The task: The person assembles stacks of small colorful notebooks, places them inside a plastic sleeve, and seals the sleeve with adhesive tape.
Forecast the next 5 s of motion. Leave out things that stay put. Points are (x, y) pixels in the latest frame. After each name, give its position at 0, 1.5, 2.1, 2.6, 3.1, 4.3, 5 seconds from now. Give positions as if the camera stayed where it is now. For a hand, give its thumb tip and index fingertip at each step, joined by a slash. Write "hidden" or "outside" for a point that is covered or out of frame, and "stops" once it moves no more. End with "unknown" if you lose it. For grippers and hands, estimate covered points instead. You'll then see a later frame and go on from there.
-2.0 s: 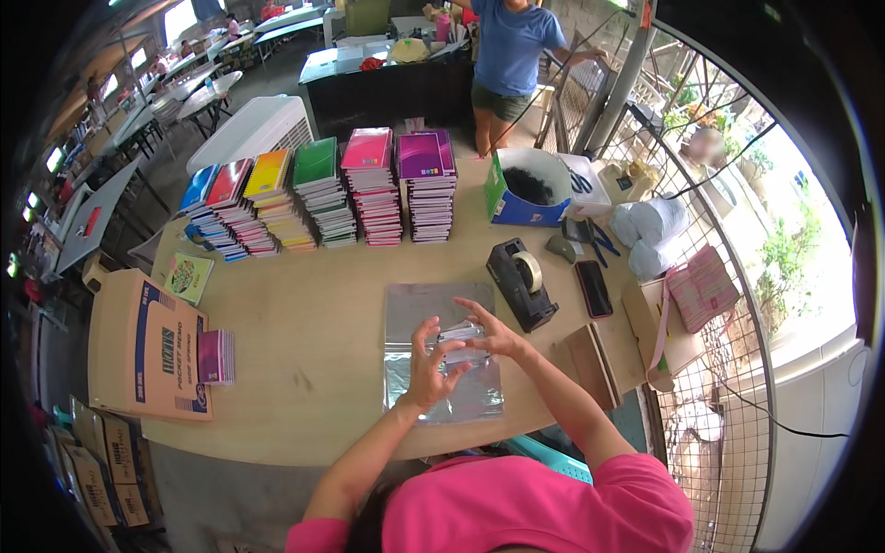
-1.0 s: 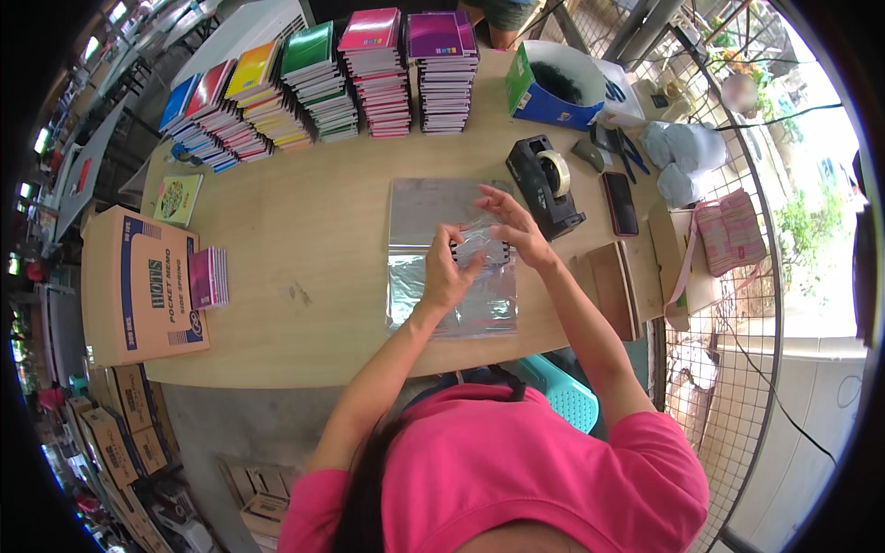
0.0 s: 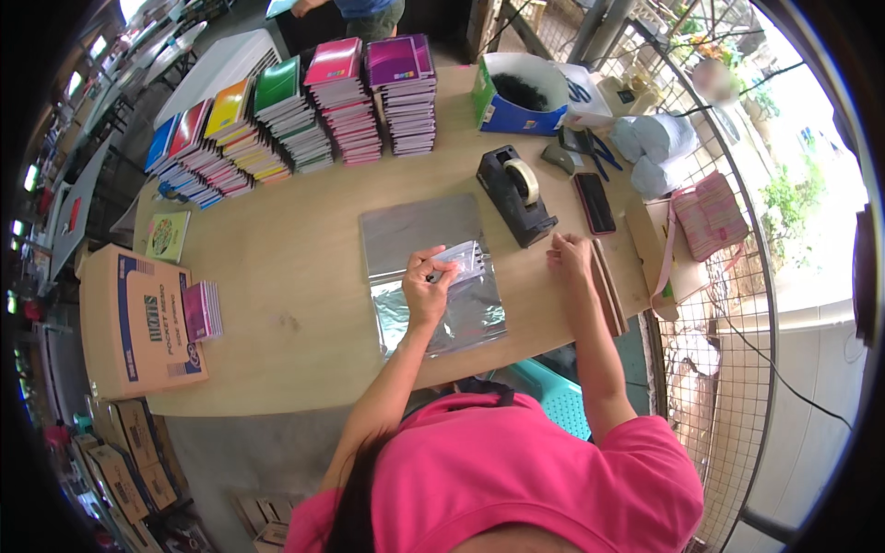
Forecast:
plastic-wrapped notebook pack: (458, 263) (460, 262) (461, 262) (463, 269) (456, 279) (453, 282) (447, 285)
left hand: (455, 269)/(452, 267) (456, 266)/(451, 267) (459, 272)/(446, 237) (474, 272)/(496, 211) (442, 309)/(422, 258) (459, 314)/(451, 293) (434, 342)/(465, 302)
right hand: (551, 231)/(551, 238) (487, 263)/(487, 280) (475, 274)/(495, 272) (456, 320)/(463, 314) (465, 306)/(468, 254) (481, 258)/(484, 233) (449, 276)/(441, 270)

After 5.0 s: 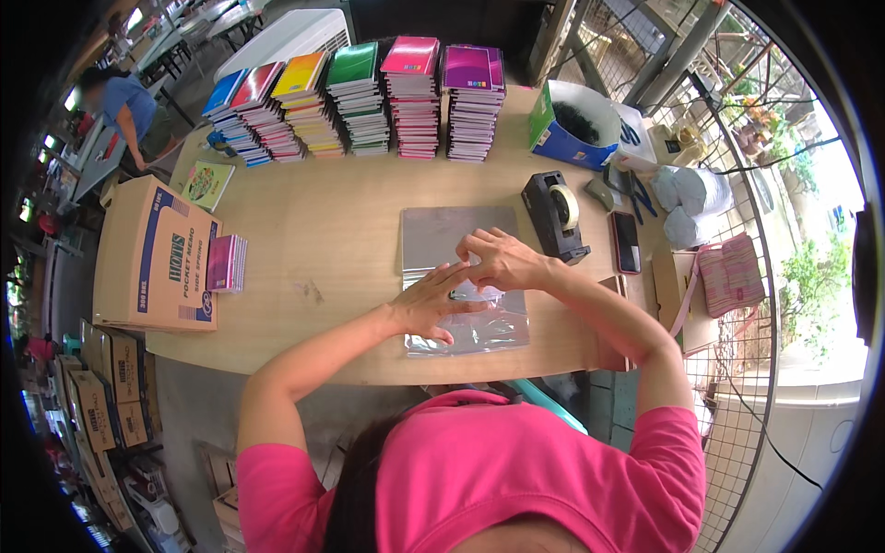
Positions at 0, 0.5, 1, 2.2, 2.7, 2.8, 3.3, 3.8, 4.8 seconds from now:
plastic-wrapped notebook pack: (476, 289) (471, 289) (477, 284) (491, 275) (493, 280) (510, 280) (489, 284) (481, 281) (257, 253)
left hand: (451, 342)/(489, 309) (475, 305)/(467, 292) (477, 290)/(457, 276) (489, 271)/(487, 270) (489, 271)/(483, 275) (508, 272)/(499, 275) (489, 286)/(489, 283) (487, 300)/(475, 244) (240, 266)/(223, 260)
right hand: (480, 281)/(474, 274) (478, 284)/(478, 223) (503, 240)/(503, 229) (517, 204)/(520, 207) (503, 221)/(502, 226) (538, 237)/(535, 243) (503, 278)/(505, 292) (483, 300)/(489, 311) (272, 289)/(266, 235)

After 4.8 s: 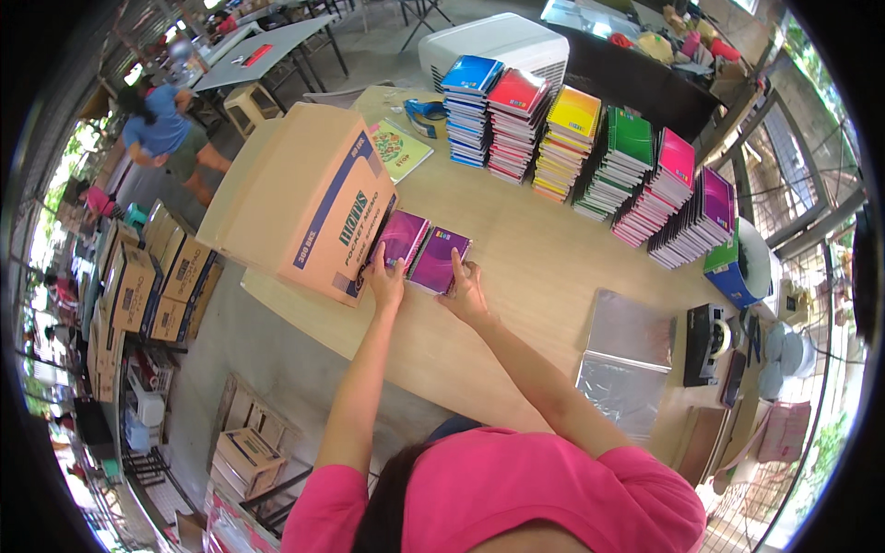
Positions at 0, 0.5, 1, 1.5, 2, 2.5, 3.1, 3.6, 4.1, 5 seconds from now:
left hand: (403, 260)/(382, 242) (398, 258)/(373, 238) (624, 335)/(630, 298) (574, 342)/(561, 322) (583, 349)/(563, 324) (588, 354)/(568, 326) (583, 355)/(560, 326) (604, 340)/(591, 307) (685, 198)/(672, 209) (448, 76)/(431, 79)
right hand: (435, 301)/(456, 246) (464, 294)/(485, 242) unknown

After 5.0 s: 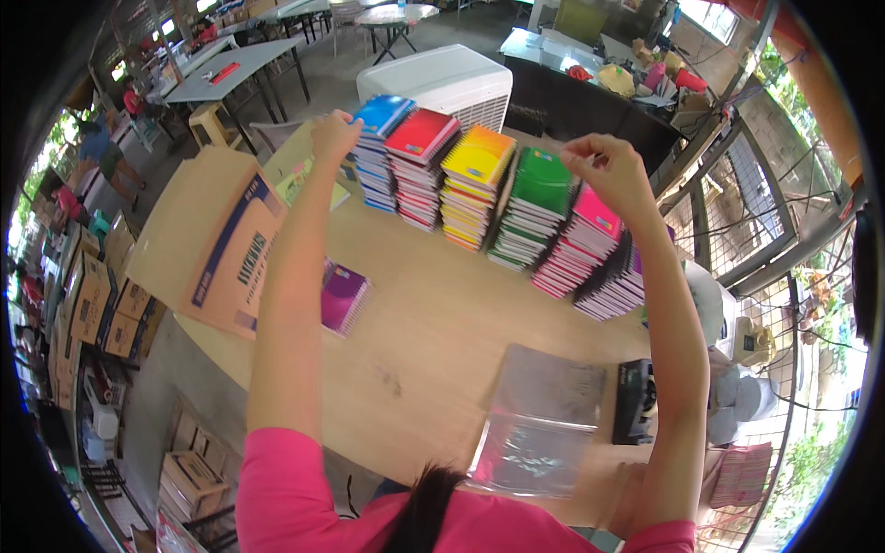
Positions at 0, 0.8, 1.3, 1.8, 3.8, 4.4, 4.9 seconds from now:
stack of assorted spiral notebooks: (383, 115) (341, 179) (386, 228) (413, 252) (467, 293) (459, 311) (431, 280)
red spiral notebook: (420, 133) (422, 139) (413, 203) (413, 255) hidden hidden hidden
green spiral notebook: (542, 181) (542, 181) (542, 181) (542, 181) (470, 293) (460, 315) hidden
pink spiral notebook: (597, 210) (597, 210) (597, 210) (597, 210) (515, 276) (489, 278) (425, 280)
left hand: (362, 118)/(347, 121) (327, 171)/(342, 157) (347, 190)/(391, 199) (401, 239)/(415, 231) (456, 275)/(475, 273) (439, 260)/(470, 273) (400, 243)/(453, 253)
right hand: (567, 159)/(573, 152) (423, 140)/(446, 136) (413, 185)/(403, 173) (486, 154)/(526, 148) (568, 269)/(551, 254) (524, 275)/(517, 257) (436, 307)/(437, 288)

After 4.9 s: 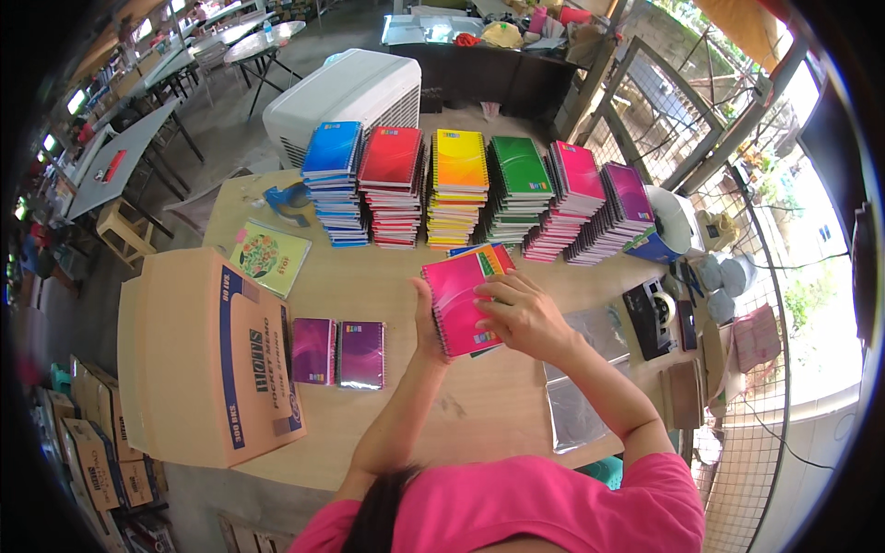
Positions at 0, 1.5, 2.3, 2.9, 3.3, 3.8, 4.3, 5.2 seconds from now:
stack of assorted spiral notebooks: (470, 301) (389, 292) (462, 344) (480, 304) (484, 302) (484, 314) (512, 336) (590, 416)
purple spiral notebook: (628, 192) (628, 192) (628, 192) (628, 192) (628, 192) (628, 192) (629, 193) (597, 415)
red spiral notebook: (390, 156) (388, 285) hidden hidden hidden hidden hidden hidden
blue spiral notebook: (332, 147) (331, 149) (457, 346) (479, 304) (483, 303) (478, 314) hidden hidden
green spiral notebook: (520, 165) (520, 165) (520, 165) (520, 165) (520, 165) (543, 286) (512, 335) hidden
left hand: (421, 278)/(474, 266) (371, 288)/(373, 270) (443, 332)/(458, 319) (467, 293)/(474, 283) (472, 289)/(474, 276) (472, 294)/(485, 293) (504, 330)/(510, 314) (581, 408)/(584, 388)
right hand: (489, 324)/(484, 306) (353, 163)/(352, 158) (477, 272)/(454, 270) (597, 200)/(591, 184) (564, 203)/(561, 184) (568, 256)/(564, 256) (639, 203)/(652, 199) (591, 395)/(589, 368)

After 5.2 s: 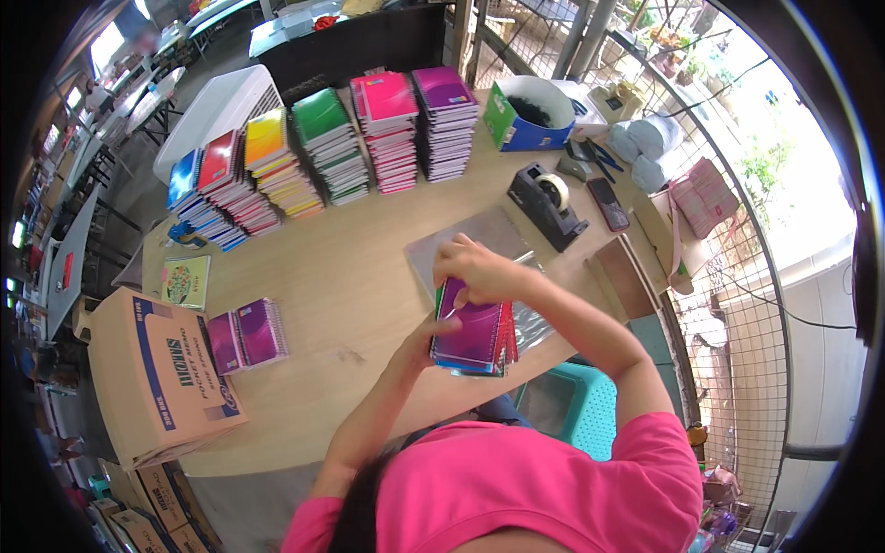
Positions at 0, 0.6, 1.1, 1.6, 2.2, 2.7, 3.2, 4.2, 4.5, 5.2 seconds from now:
stack of assorted spiral notebooks: (472, 328) (562, 324) (496, 264) (510, 272) (514, 271) (515, 265) (516, 270) (511, 270) (508, 275) (486, 279)
left hand: (453, 321)/(466, 300) (537, 328)/(564, 303) (519, 293)/(467, 251) (530, 295)/(477, 248) (528, 294)/(477, 240) (529, 283)/(480, 251) (530, 292)/(490, 265) (527, 287)/(480, 251) (521, 284)/(484, 254) (459, 328)/(420, 267)
right hand: (458, 303)/(442, 274) (566, 303)/(531, 299) (506, 295)/(504, 234) (515, 305)/(518, 244) (527, 300)/(528, 245) (521, 298)/(527, 246) (522, 294)/(525, 250) (517, 296)/(518, 245) (507, 300)/(509, 251) (473, 290)/(463, 266)

